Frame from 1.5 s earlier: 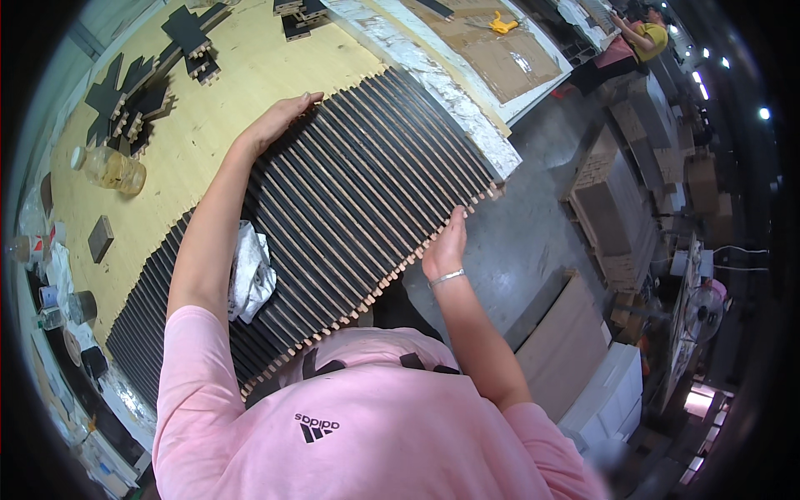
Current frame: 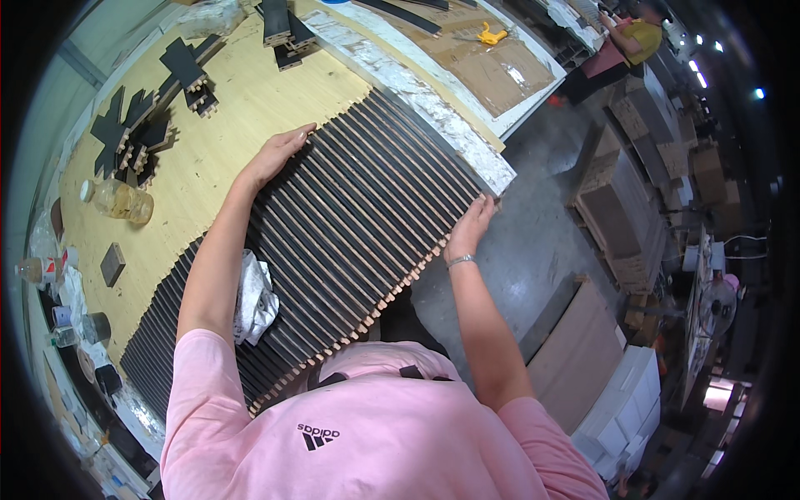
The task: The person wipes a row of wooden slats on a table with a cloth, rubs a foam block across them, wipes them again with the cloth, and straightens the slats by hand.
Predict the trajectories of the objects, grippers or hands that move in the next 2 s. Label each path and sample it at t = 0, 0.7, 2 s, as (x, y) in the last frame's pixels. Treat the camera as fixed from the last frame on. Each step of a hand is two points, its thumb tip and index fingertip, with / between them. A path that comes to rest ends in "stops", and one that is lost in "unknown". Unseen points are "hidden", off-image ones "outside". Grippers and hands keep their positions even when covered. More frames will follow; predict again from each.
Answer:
white cloth: (254, 297) (254, 297) (290, 259)
row of black wooden slats: (319, 246) (330, 236) (267, 285)
left hand: (307, 134)/(315, 127) (360, 88)/(361, 89) (268, 278)/(290, 265)
right hand: (480, 199)/(488, 195) (471, 202)/(484, 199) (330, 363)/(304, 352)

